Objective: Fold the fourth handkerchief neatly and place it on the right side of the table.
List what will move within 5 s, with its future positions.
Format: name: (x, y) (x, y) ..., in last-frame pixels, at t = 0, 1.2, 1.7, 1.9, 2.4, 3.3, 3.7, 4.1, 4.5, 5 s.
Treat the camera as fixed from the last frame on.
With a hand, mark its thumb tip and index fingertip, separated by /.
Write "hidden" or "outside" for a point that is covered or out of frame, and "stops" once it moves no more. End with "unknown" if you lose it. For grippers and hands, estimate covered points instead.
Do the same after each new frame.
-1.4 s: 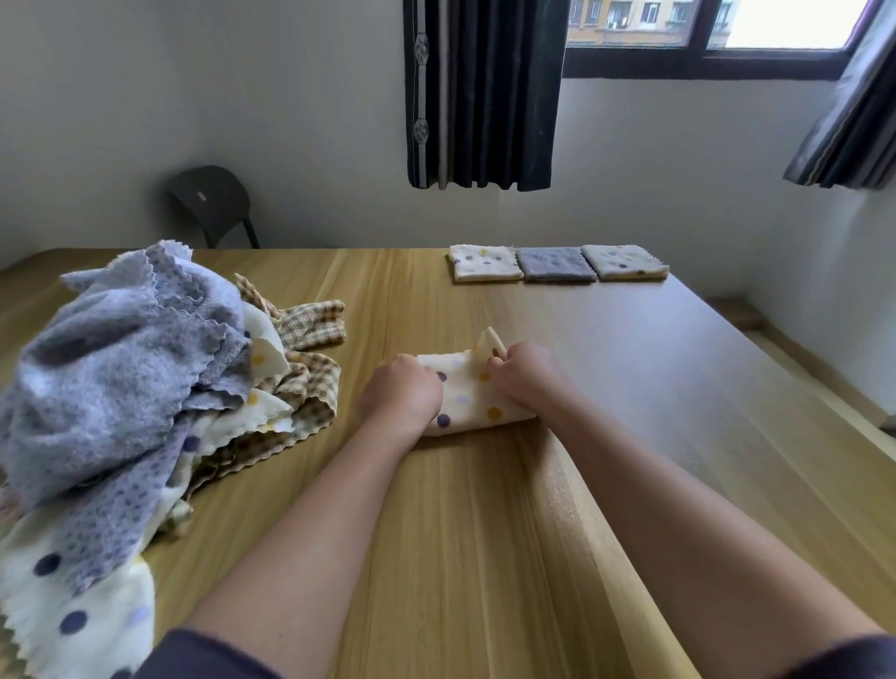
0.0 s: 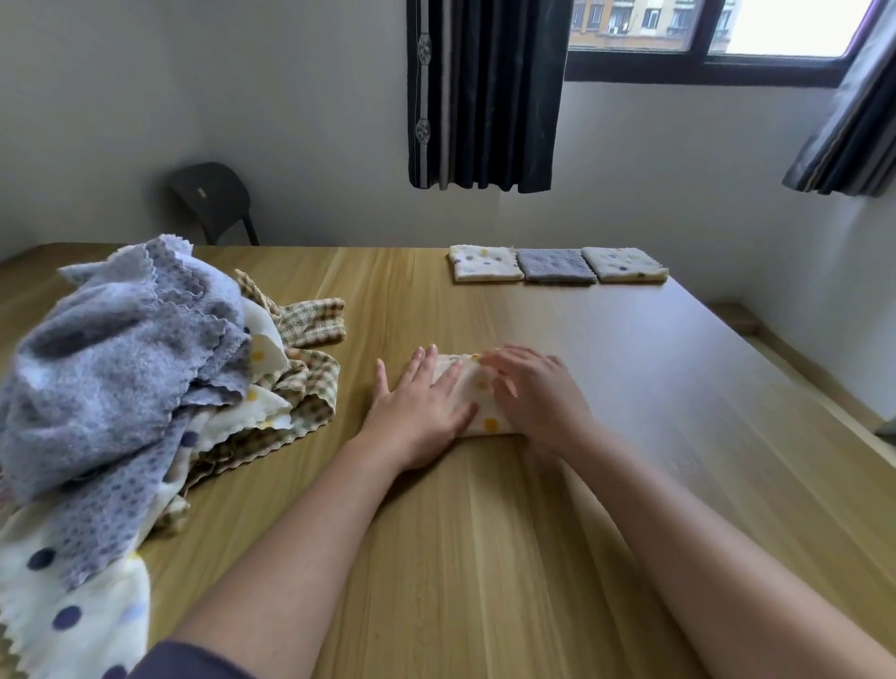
cream polka-dot handkerchief: (470, 396) (480, 415) (477, 421) (485, 423) (491, 425) (491, 410) (472, 415) (473, 415) (475, 415) (481, 416)
left hand: (473, 394)/(459, 351) (424, 417)/(432, 421) (429, 418)/(423, 421) (444, 390)/(441, 369) (509, 389)/(512, 371) (456, 377)/(455, 399) (444, 413)/(446, 418) (452, 417)/(439, 422) (452, 423)/(437, 433) (424, 415)/(407, 393)
right hand: (495, 374)/(480, 360) (499, 410)/(479, 408) (493, 406)/(474, 399) (544, 371)/(532, 352) (553, 381)/(540, 373) (526, 386)/(510, 373) (489, 376)/(469, 362) (465, 396)/(454, 371) (465, 397)/(458, 367) (483, 397)/(494, 360)

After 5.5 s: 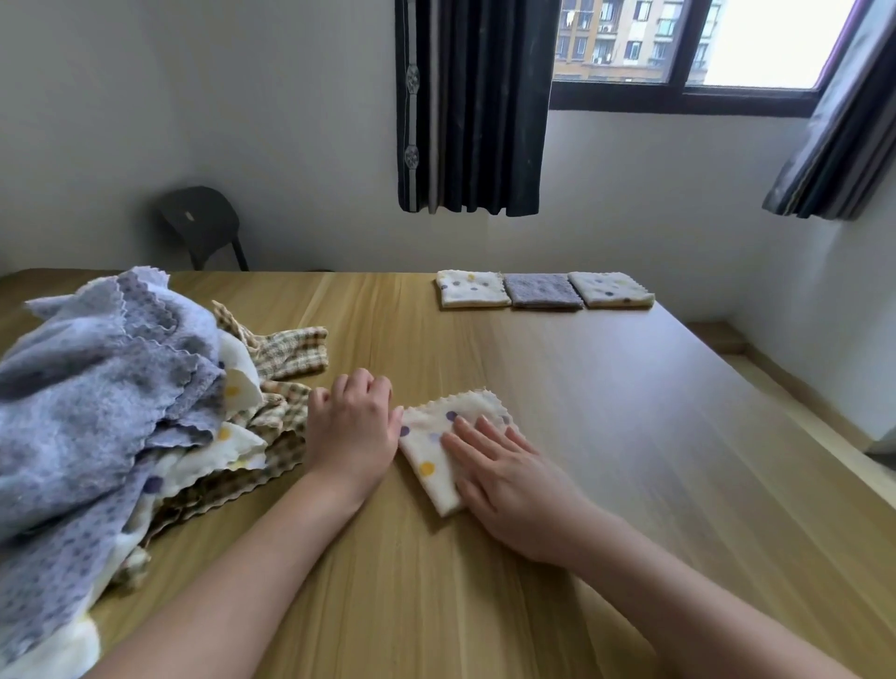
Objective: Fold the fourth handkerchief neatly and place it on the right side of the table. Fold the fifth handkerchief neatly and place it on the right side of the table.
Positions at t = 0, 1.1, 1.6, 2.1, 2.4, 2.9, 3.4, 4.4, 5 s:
cream polka-dot handkerchief: (456, 445) (394, 288) stops
lavender speckled handkerchief: (91, 389) (91, 389) (91, 389) (146, 347) (138, 351) (180, 298) (410, 331) (454, 270) (465, 455)
left hand: (400, 407)/(385, 397) (337, 354)/(314, 329) (325, 367)/(322, 361) (158, 388)/(134, 386) (129, 395)/(108, 400) (67, 322)/(54, 319) (254, 230)/(229, 182) (353, 203)/(355, 196) (350, 555)/(329, 576)
right hand: (453, 472)/(439, 424) (388, 294)/(387, 288) (379, 291)/(373, 275) (202, 332)/(200, 337) (164, 356)/(166, 351) (197, 229)/(195, 246) (579, 123)/(555, 146) (589, 203)/(587, 200) (609, 523)/(599, 532)

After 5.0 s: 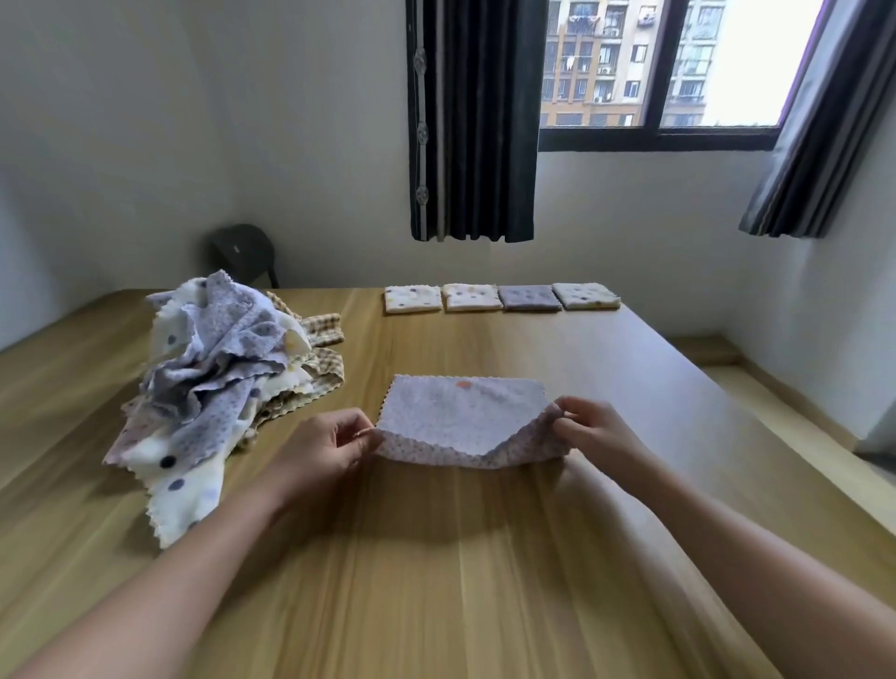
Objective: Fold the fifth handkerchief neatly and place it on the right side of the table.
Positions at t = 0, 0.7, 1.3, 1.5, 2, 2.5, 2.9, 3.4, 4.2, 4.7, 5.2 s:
lavender speckled handkerchief: (466, 420) (471, 400) (463, 400) (446, 396) (454, 406) (450, 388) (448, 386) (456, 418) (455, 397) stops
left hand: (387, 434)/(373, 451) (396, 354)/(394, 365) (439, 401)/(437, 374) (428, 399)/(411, 372) (438, 439)/(430, 434) (432, 456)/(433, 395) (424, 409)/(421, 409) (414, 455)/(445, 431) (414, 385)/(412, 400) (405, 374)/(405, 387) (406, 370)/(404, 369)
right hand: (553, 424)/(547, 433) (539, 363)/(543, 376) (484, 393)/(486, 388) (493, 388)/(487, 373) (489, 403)/(464, 392) (471, 405)/(448, 398) (475, 402)/(459, 394) (484, 458)/(453, 433) (483, 374)/(480, 389) (486, 368)/(488, 377) (483, 365)/(491, 375)

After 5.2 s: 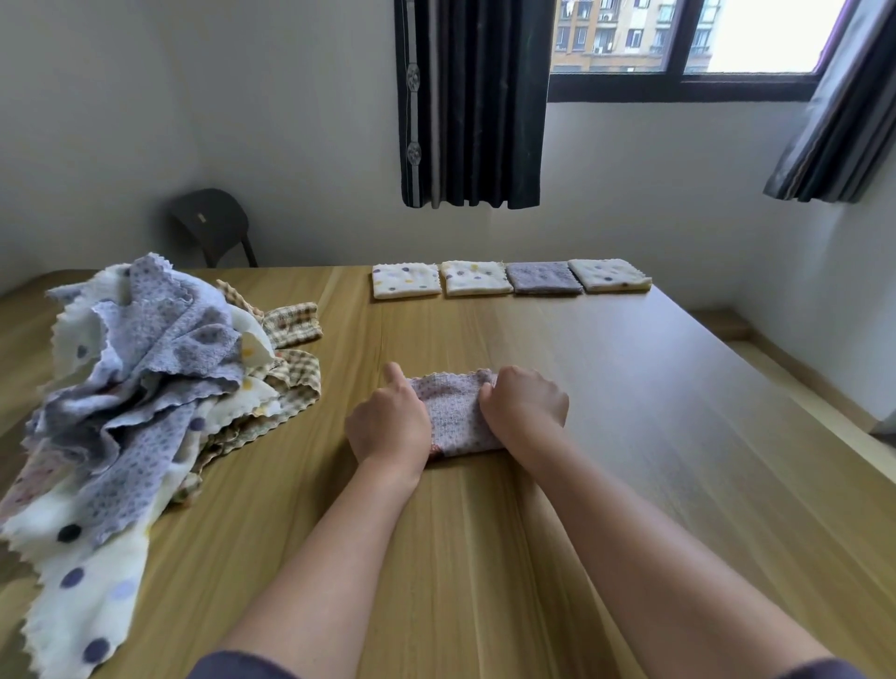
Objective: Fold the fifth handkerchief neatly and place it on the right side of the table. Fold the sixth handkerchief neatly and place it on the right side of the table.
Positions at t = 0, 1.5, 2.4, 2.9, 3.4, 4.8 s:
lavender speckled handkerchief: (456, 413) (472, 405) (556, 365) (638, 316) stops
lavender speckled handkerchief: (168, 339) (168, 339) (168, 339) (168, 339) (168, 339) (196, 342)
left hand: (398, 385)/(395, 383) (476, 421)/(458, 393) (422, 415)/(415, 378) (503, 384)/(473, 353) (501, 382)/(474, 349) (214, 427)/(172, 372)
right hand: (496, 374)/(505, 386) (512, 406)/(504, 390) (529, 377)/(525, 352) (615, 324)/(614, 309) (618, 315)/(611, 299) (230, 360)/(225, 327)

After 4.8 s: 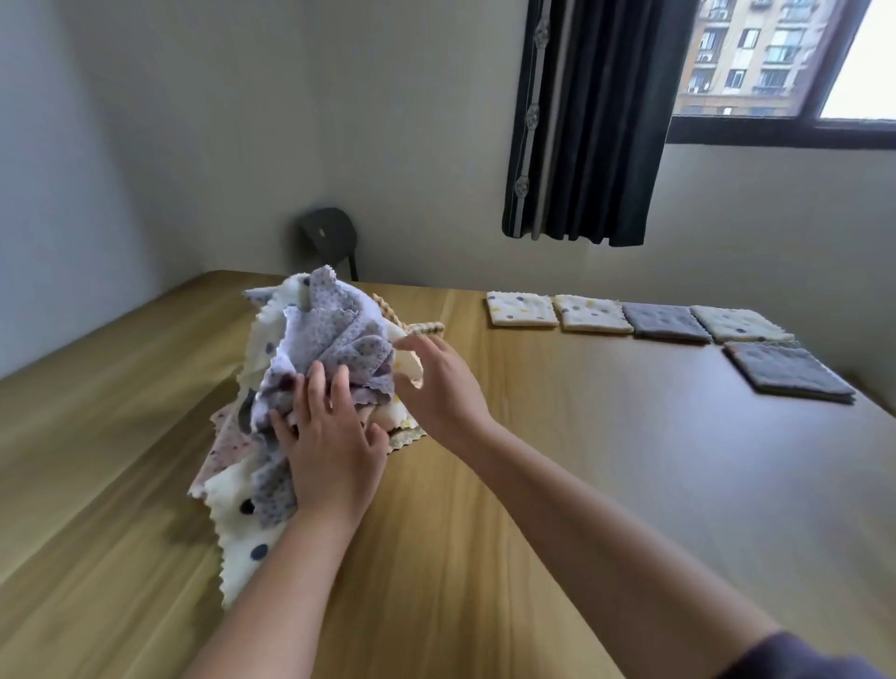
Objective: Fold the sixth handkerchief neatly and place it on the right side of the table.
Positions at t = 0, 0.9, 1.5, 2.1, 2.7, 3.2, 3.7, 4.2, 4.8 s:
lavender speckled handkerchief: (340, 347) (544, 427) (577, 481) (580, 487) (576, 483) (564, 471) (573, 470) (598, 466) (620, 452)
left hand: (368, 429)/(340, 374) (508, 459)/(496, 453) (580, 460)/(568, 462) (641, 498)/(613, 458) (584, 461)/(559, 441) (582, 499)/(559, 444) (654, 557)/(628, 503) (642, 558)/(638, 551) (572, 473)/(585, 470)
right hand: (397, 370)/(393, 340) (625, 337)/(610, 338) (679, 460)/(653, 443) (661, 494)/(635, 488) (706, 513)/(675, 525) (685, 494)/(637, 507) (685, 473)/(665, 467) (704, 483)/(687, 484) (677, 548)/(664, 456)

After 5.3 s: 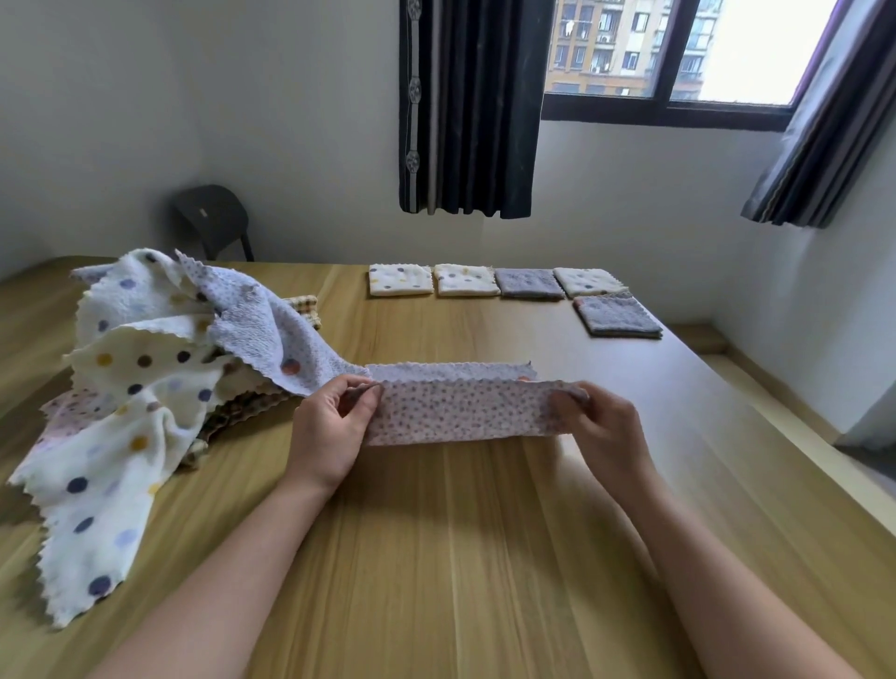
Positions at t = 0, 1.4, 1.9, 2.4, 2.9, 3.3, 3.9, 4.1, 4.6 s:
lavender speckled handkerchief: (465, 406) (452, 390) (452, 394) (468, 421) (463, 413) (452, 398) (451, 394) (454, 387) (447, 381)
left hand: (377, 385)/(380, 388) (432, 380)/(429, 352) (441, 397)/(420, 361) (441, 443)/(444, 414) (462, 457)/(451, 447) (433, 402)/(437, 413) (423, 426)/(437, 413) (437, 397)/(440, 400) (406, 363)/(401, 381)
right hand: (553, 395)/(549, 410) (490, 367)/(495, 347) (487, 393)/(486, 365) (477, 413)/(463, 396) (505, 410)/(474, 398) (472, 436)/(448, 415) (473, 406)/(468, 411) (482, 393)/(480, 397) (472, 347)/(478, 367)

